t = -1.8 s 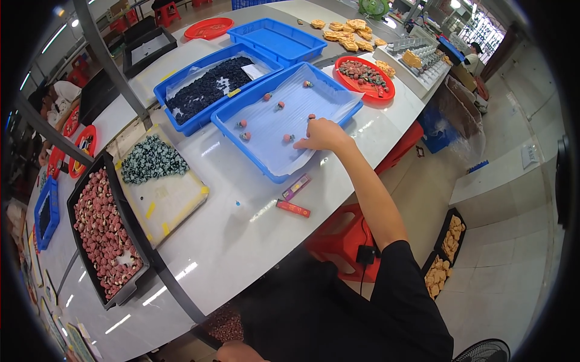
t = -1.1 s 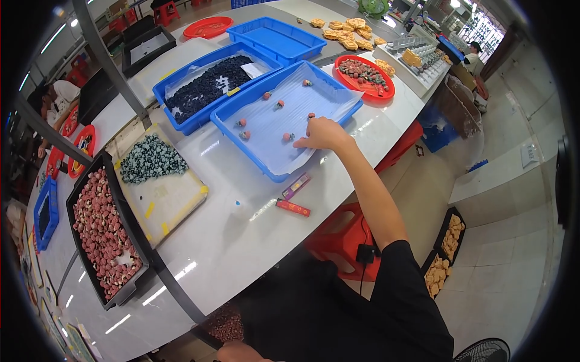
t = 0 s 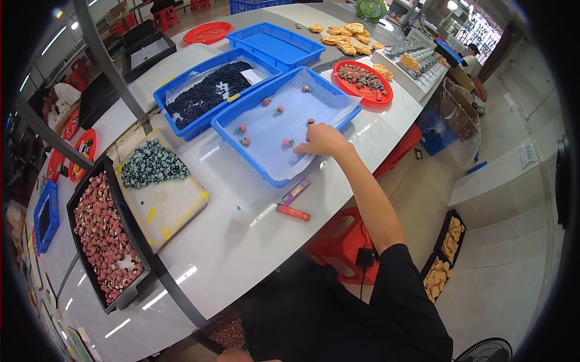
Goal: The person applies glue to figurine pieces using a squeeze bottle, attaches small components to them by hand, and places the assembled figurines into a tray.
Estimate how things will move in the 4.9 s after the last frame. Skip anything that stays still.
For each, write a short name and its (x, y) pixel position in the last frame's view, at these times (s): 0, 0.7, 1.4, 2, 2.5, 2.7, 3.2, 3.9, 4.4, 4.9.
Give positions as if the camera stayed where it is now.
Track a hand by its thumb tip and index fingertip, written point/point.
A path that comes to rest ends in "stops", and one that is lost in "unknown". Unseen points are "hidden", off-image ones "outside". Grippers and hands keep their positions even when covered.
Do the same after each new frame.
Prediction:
left hand: outside outside outside outside outside/(235, 359) (214, 286)/(202, 286) (209, 264)/(208, 262) (203, 264)/(199, 260) (200, 262)/(193, 258) (186, 267)/(183, 263)
right hand: (297, 150)/(315, 146) (297, 153)/(314, 148) (297, 151)/(314, 145) (297, 154)/(313, 145) (289, 149)/(304, 138) (300, 144)/(318, 144) (320, 175)/(318, 171) (260, 227)/(262, 196) (255, 213)/(257, 196) (250, 214)/(256, 205)

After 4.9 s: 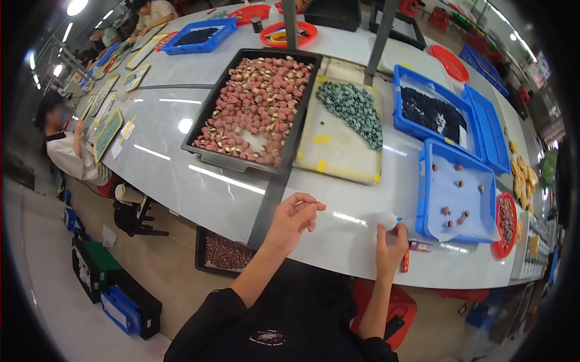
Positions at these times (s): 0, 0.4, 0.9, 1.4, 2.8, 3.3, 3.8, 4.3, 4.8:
white squeeze glue bottle with blue nozzle: (387, 221) (386, 220) (384, 219) (383, 219) (382, 218) (384, 218) (389, 221) (393, 223) (400, 223)
left hand: (314, 208)/(313, 203) (313, 220)/(314, 211) outside outside outside (247, 143)/(247, 135) (254, 153)/(251, 144) (277, 122)/(288, 114) (329, 105)/(330, 103)

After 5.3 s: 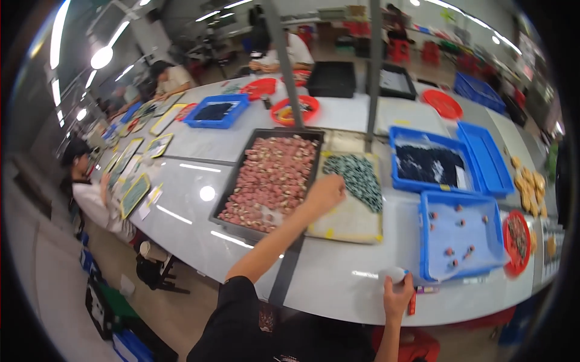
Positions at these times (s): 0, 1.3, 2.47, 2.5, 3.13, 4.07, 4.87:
white squeeze glue bottle with blue nozzle: (395, 275) (405, 267) (368, 331) (367, 332) (361, 332) (372, 335) (375, 333)
pink lychee figurine: hidden hidden (328, 302) (328, 302) (325, 310) (334, 318) (328, 315)
left hand: (342, 194)/(341, 190) (354, 289)/(354, 283) (328, 310)/(331, 296) (328, 311)/(332, 297) (326, 314)/(332, 304) (331, 322)/(336, 315) (324, 317)/(329, 310)
right hand: (389, 280)/(398, 273) (400, 273)/(410, 262) (358, 335)/(373, 321) (356, 335)/(372, 322) (351, 334)/(364, 322) (358, 333)/(380, 321) (362, 332)/(384, 319)

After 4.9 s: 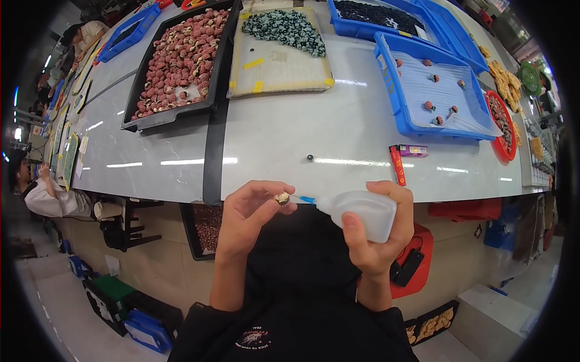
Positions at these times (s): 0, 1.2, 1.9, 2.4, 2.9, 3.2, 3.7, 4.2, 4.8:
white squeeze glue bottle with blue nozzle: (362, 214) (354, 142) stops
pink lychee figurine: (282, 198) (259, 181) (281, 180) (292, 186) (293, 191) (293, 199) (300, 204) (315, 214) (323, 211)
small dark green cap piece: (310, 157) (307, 158) (283, 187) (294, 195) (298, 195) (298, 201) (303, 208) (315, 224) (322, 219)
left hand: (276, 203)/(281, 190) (255, 187)/(263, 170) (278, 186)/(289, 168) (286, 194)/(296, 176) (290, 200)/(296, 182) (291, 208)/(295, 187) (298, 216)/(301, 197) (308, 213)/(317, 184) (316, 211)/(324, 191)
right hand: (340, 216)/(372, 188) (314, 164)/(316, 153) (301, 186)/(301, 179) (306, 194)/(308, 186) (308, 199)/(311, 193) (307, 203)/(308, 198) (310, 213)/(313, 207) (307, 231)/(314, 200) (309, 225)/(320, 200)

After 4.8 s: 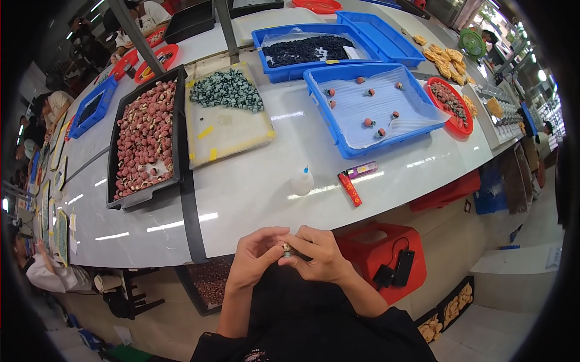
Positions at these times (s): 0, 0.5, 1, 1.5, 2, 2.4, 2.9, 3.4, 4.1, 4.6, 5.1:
white squeeze glue bottle with blue nozzle: (302, 181) (302, 181) (302, 181) (302, 181) (302, 181) (302, 181) (305, 183) (310, 183) (321, 198) (333, 224) (335, 231)
pink lychee figurine: (286, 247) (290, 250) (306, 237) (367, 120) (357, 114) (350, 110) stops
small dark green cap piece: (287, 254) (290, 258) (306, 244) (364, 124) (354, 115) (345, 109) stops
pink lychee figurine: hidden hidden hidden hidden (156, 163) (140, 150) hidden hidden hidden hidden hidden
small dark green cap piece: hidden hidden hidden hidden hidden hidden hidden hidden (251, 207) (255, 220) (255, 220)
left hand: (282, 249)/(286, 230) (284, 251)/(285, 227) (248, 231)/(251, 218) (153, 167)/(150, 161) (161, 167)/(161, 163) (135, 143)/(140, 134) (205, 114)/(200, 108) (209, 110)/(205, 104) (253, 213)/(251, 203) (244, 239)/(241, 213) (259, 224)/(252, 214)
right hand: (280, 261)/(283, 239) (284, 269)/(278, 242) (302, 249)/(299, 229) (363, 129)/(368, 116) (357, 136)/(361, 132) (326, 186)/(332, 174) (296, 187)/(306, 172) (303, 187)/(311, 174) (310, 203)/(313, 191) (323, 229)/(327, 216) (327, 236)/(334, 221)

